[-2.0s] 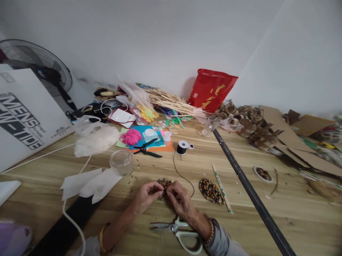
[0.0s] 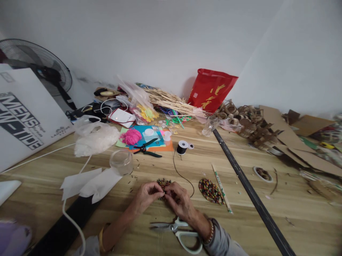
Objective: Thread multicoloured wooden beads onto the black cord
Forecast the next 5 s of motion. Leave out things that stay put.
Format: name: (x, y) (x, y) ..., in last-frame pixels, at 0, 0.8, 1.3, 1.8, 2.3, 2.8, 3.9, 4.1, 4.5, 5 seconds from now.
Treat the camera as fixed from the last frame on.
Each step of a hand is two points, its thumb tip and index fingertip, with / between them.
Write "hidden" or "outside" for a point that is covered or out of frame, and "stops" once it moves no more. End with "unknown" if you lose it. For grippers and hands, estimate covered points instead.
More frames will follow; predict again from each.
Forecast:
right hand: (166, 195)/(164, 194) (165, 201)/(168, 201) (166, 195)/(165, 197) (169, 191)/(168, 195) stops

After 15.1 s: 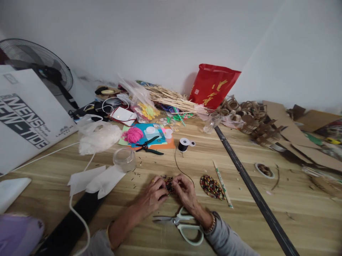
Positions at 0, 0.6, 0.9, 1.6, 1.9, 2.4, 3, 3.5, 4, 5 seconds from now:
left hand: (167, 196)/(170, 198) (168, 196)/(170, 199) (168, 194)/(170, 197) (164, 186)/(166, 187) (163, 186)/(165, 185) (164, 185)/(164, 185) stops

